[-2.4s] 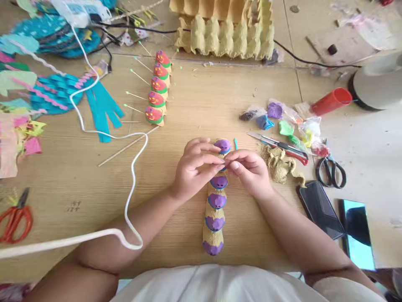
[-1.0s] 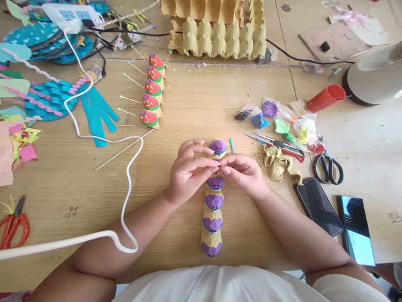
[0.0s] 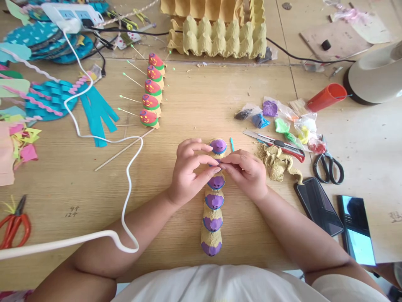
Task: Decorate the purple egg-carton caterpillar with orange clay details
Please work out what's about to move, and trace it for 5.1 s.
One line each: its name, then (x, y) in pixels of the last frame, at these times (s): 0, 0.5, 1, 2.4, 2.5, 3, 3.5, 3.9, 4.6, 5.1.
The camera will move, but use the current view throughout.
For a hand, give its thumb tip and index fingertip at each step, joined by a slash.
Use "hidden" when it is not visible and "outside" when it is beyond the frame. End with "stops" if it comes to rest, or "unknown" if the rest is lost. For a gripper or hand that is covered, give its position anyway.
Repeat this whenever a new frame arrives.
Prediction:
tiny dark clay piece: (219, 163) (223, 178) (220, 170) (219, 164) (219, 165) (224, 164) (227, 156) (229, 151) (227, 149) (222, 157)
left hand: (218, 165)/(215, 164) (221, 179)/(224, 168) (220, 172)/(214, 170) (219, 166)/(214, 168) (220, 167)/(215, 169) (211, 160)/(207, 162) (209, 156)/(207, 155) (201, 151)/(201, 159) (202, 157)/(203, 136) (214, 162)/(217, 153)
right hand: (219, 165)/(218, 163) (221, 182)/(222, 178) (220, 172)/(223, 171) (220, 168)/(217, 166) (220, 169)/(217, 167) (223, 168)/(225, 167) (226, 158)/(229, 159) (228, 151)/(231, 154) (227, 151)/(230, 153) (223, 160)/(225, 160)

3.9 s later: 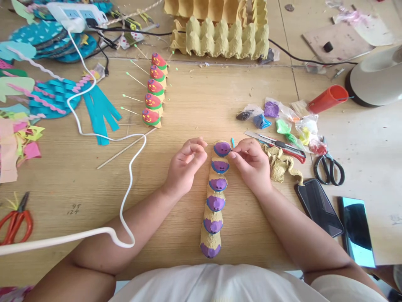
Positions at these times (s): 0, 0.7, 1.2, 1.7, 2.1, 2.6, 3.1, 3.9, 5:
tiny dark clay piece: (230, 151) (229, 149) (224, 156) (220, 162) (221, 164) (221, 160) (227, 160) (232, 157) (224, 170)
left hand: (203, 151)/(202, 158) (204, 156)/(204, 136) (216, 161)/(219, 153) (217, 162)/(221, 160) (215, 166)/(223, 164) (212, 168)/(227, 167) (205, 165)/(221, 160) (205, 155)/(212, 152) (220, 170)/(222, 171)
right hand: (229, 152)/(232, 154) (228, 151)/(231, 153) (224, 160)/(226, 160) (220, 165)/(219, 163) (219, 165)/(222, 163) (219, 165)/(218, 156) (228, 162)/(227, 162) (231, 155)/(233, 169) (230, 168)/(222, 174)

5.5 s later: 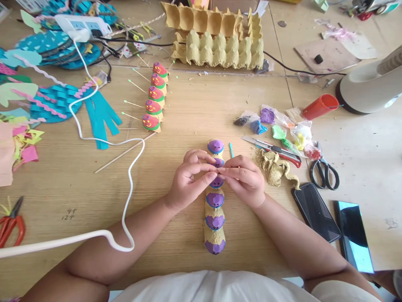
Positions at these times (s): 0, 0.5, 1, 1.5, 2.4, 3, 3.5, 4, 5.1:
tiny dark clay piece: (218, 172) (225, 166) (224, 168) (219, 171) (225, 166) (220, 172) (217, 171) (225, 167) (218, 169)
left hand: (216, 173)/(219, 174) (210, 166)/(217, 162) (214, 169)/(220, 165) (216, 170)/(218, 171) (213, 167)/(217, 164) (217, 172)/(219, 172) (216, 170)/(217, 171) (212, 165)/(217, 163) (215, 169)/(217, 171)
right hand: (220, 175)/(216, 174) (226, 165)/(225, 172) (225, 165)/(224, 177) (226, 170)/(217, 175) (226, 167)/(227, 173) (221, 172)/(222, 179) (217, 175)/(217, 172) (224, 167)/(224, 170) (226, 167)/(217, 172)

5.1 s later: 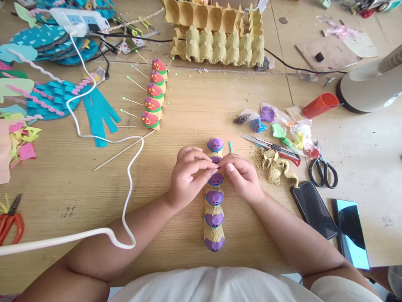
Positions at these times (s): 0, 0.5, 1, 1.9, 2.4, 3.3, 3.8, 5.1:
tiny dark clay piece: (218, 167) (218, 167) (223, 166) (223, 160) (220, 158) (220, 164) (222, 161) (219, 167)
left hand: (215, 167)/(217, 169) (214, 167)/(217, 167) (216, 170)/(224, 167) (210, 163)/(215, 151) (210, 163)/(216, 154) (210, 163)/(216, 154) (210, 162)/(216, 154) (215, 168)/(218, 169)
right hand: (226, 165)/(217, 170) (218, 170)/(217, 171) (219, 169)/(222, 171) (223, 163)/(224, 164) (224, 160)/(217, 158) (221, 165)/(223, 165) (225, 160)/(225, 164) (228, 163)/(220, 172)

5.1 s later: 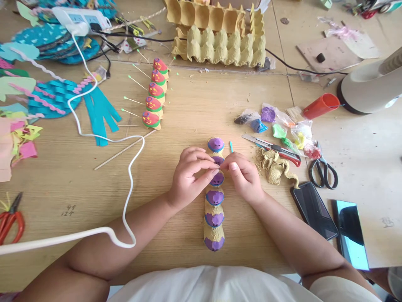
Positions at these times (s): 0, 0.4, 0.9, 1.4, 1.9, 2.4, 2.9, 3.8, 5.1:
right hand: (228, 163)/(220, 172) (230, 163)/(221, 164) (219, 172)/(217, 171) (221, 169)/(223, 174) (225, 168)/(219, 169) (218, 175)/(216, 170) stops

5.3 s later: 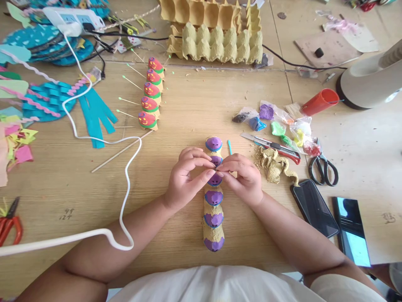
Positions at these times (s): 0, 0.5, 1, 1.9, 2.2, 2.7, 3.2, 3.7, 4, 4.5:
right hand: (217, 173)/(216, 171) (217, 173)/(217, 173) (217, 173)/(217, 173) (216, 173)/(216, 171) (217, 172)/(218, 171) (218, 171)/(217, 172) (217, 173)/(216, 174) (229, 164)/(217, 169) (230, 164)/(217, 169) (215, 175)/(217, 173)

